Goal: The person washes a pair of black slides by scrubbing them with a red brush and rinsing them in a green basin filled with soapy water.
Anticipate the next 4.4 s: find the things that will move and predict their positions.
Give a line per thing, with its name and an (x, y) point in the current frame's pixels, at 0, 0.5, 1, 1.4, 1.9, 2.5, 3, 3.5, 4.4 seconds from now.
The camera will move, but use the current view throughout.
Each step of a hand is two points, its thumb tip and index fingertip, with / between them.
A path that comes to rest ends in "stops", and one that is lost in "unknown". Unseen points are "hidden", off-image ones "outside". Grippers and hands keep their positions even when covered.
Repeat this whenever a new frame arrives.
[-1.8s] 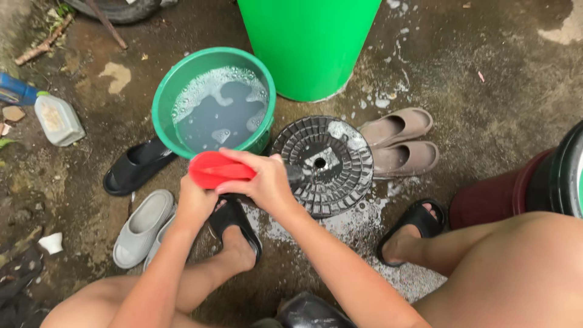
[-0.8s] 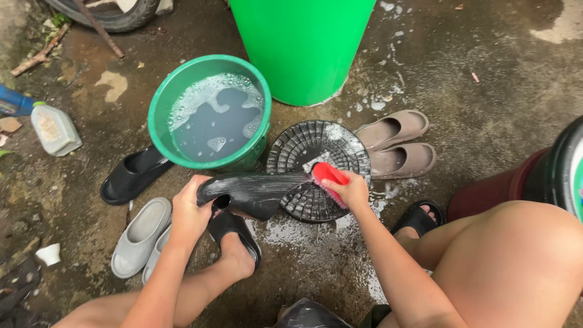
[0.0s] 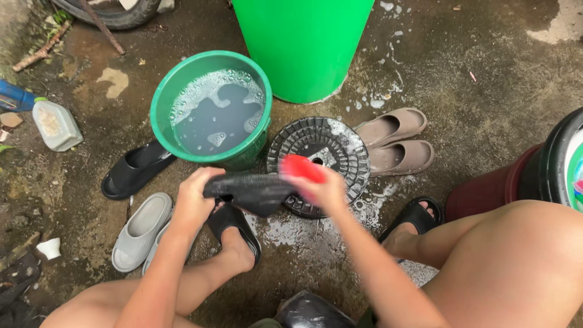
red scrub brush: (302, 175) (327, 170) (283, 158) (337, 151) (299, 144) (311, 155) (267, 162) (305, 183) (282, 155)
black slide sandal: (253, 191) (259, 189) (255, 183) (259, 173) (266, 174) (262, 161) (241, 163) (255, 172) (260, 182)
left hand: (220, 198)/(221, 172) (219, 197)/(222, 172) (224, 188)/(218, 168) (245, 173)/(222, 132) (263, 197)/(238, 144) (251, 173)/(220, 147) (243, 171)/(217, 152) (236, 184)/(213, 159) (242, 212)/(241, 148)
right hand: (292, 179)/(302, 164) (310, 167)/(323, 152) (282, 175)/(290, 152) (328, 153)/(337, 142) (294, 151)/(308, 136) (296, 157)/(311, 145) (269, 179)/(287, 153) (292, 192)/(309, 168) (277, 157)/(288, 150)

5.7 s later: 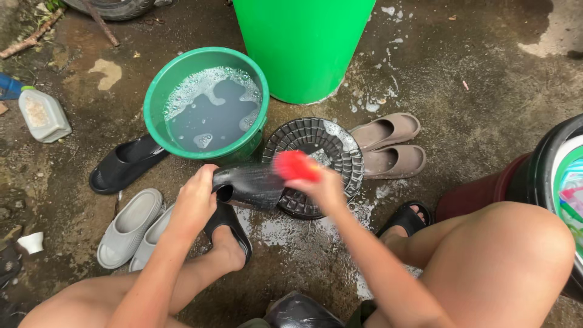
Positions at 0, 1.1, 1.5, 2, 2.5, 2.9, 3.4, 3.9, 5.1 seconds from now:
red scrub brush: (297, 168) (357, 156) (343, 157) (333, 149) (330, 144) (323, 147) (307, 164) (322, 160) (358, 131)
black slide sandal: (252, 184) (290, 176) (294, 176) (294, 176) (294, 171) stops
left hand: (214, 194)/(215, 171) (263, 193)/(254, 184) (218, 119)/(219, 129) (245, 116)/(254, 124) (296, 192)/(273, 152) (295, 199)/(273, 157) stops
right hand: (287, 180)/(295, 150) (355, 154)/(368, 146) (342, 159)/(353, 149) (334, 151)/(341, 141) (328, 146)/(333, 136) (317, 152)/(317, 142) (310, 174)/(304, 163) (327, 162)/(324, 156) (344, 121)/(348, 120)

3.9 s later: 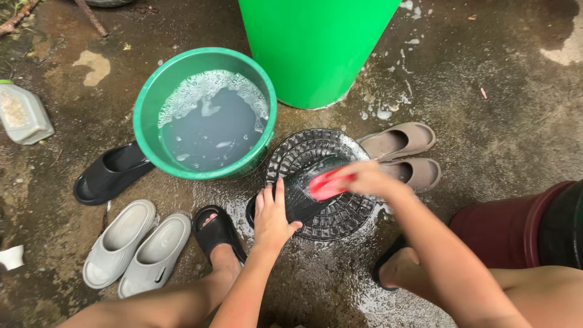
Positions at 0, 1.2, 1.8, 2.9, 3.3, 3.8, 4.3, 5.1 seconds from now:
red scrub brush: (330, 184) (370, 152) (342, 166) (359, 187) (396, 180) (412, 180) (359, 194) (335, 213)
black slide sandal: (297, 195) (299, 192) (297, 194) (298, 193) (308, 188) (316, 204) (264, 189) (272, 166)
left hand: (299, 225)/(278, 179) (298, 225)/(276, 179) (297, 224)/(274, 177) (297, 227)/(279, 173) (322, 210)/(307, 190) (347, 203)/(329, 196) (315, 194)/(296, 189) (318, 188)/(306, 174)
right hand: (336, 187)/(332, 180) (356, 141)/(359, 139) (343, 161)/(343, 154) (365, 185)/(368, 179) (404, 176)/(401, 169) (417, 178)/(418, 167) (361, 195)/(364, 182) (337, 215)/(335, 204)

